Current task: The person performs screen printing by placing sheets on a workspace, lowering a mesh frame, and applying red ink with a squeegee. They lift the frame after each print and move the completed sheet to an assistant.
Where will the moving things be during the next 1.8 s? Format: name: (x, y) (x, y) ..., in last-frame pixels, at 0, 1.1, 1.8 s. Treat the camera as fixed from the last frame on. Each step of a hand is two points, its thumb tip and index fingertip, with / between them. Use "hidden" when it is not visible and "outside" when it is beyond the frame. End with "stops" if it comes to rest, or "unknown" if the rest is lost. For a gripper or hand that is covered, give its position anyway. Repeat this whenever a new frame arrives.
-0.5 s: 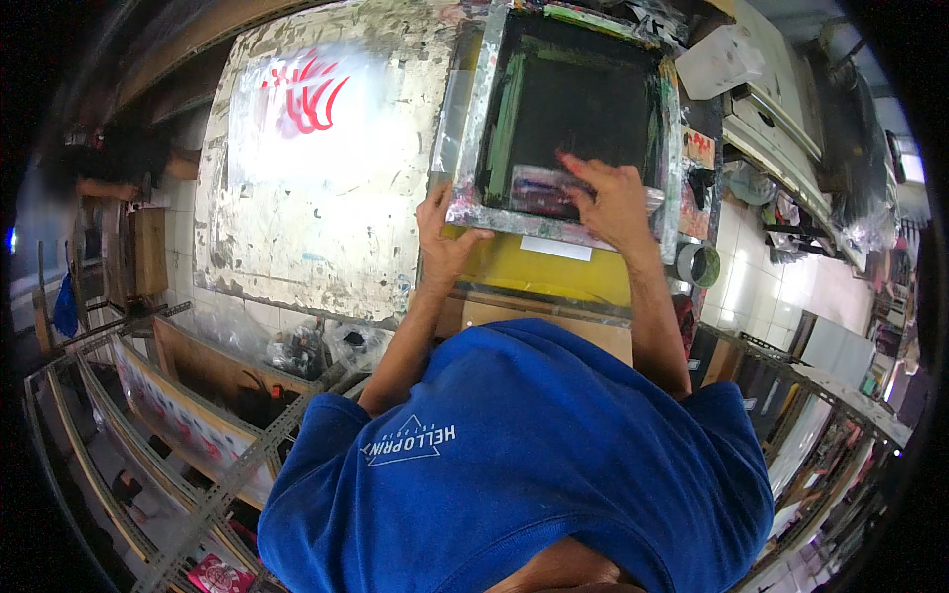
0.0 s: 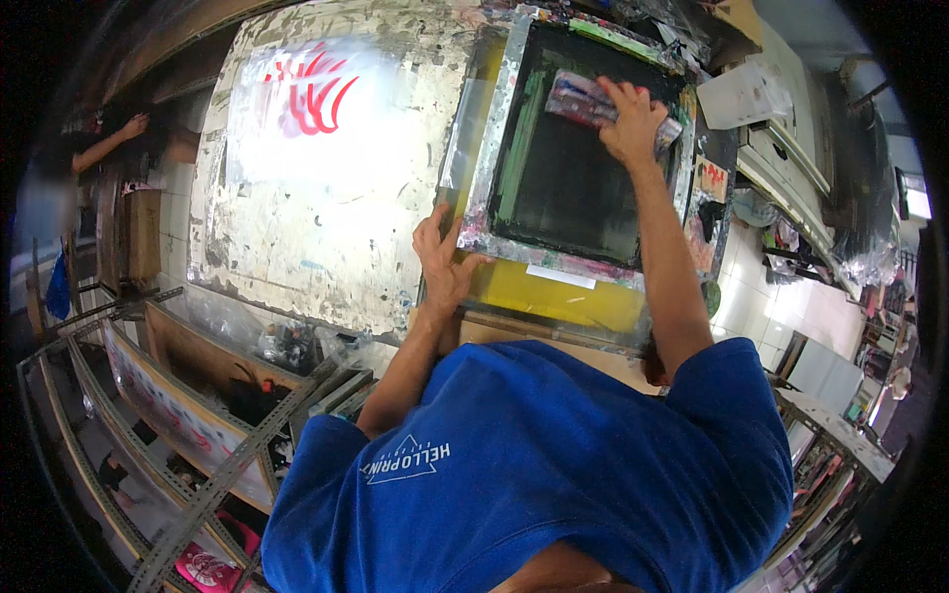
metal mesh screen frame: (581, 148) (627, 129) (676, 64)
ink-stained squeegee: (611, 113) (657, 143) hidden
clear plastic sheet with red print: hidden (569, 213) (543, 141)
left hand: (492, 257)/(462, 218) (477, 147)/(433, 108) (454, 156)/(451, 159)
right hand: (603, 121)/(599, 79) (654, 172)/(675, 113) outside

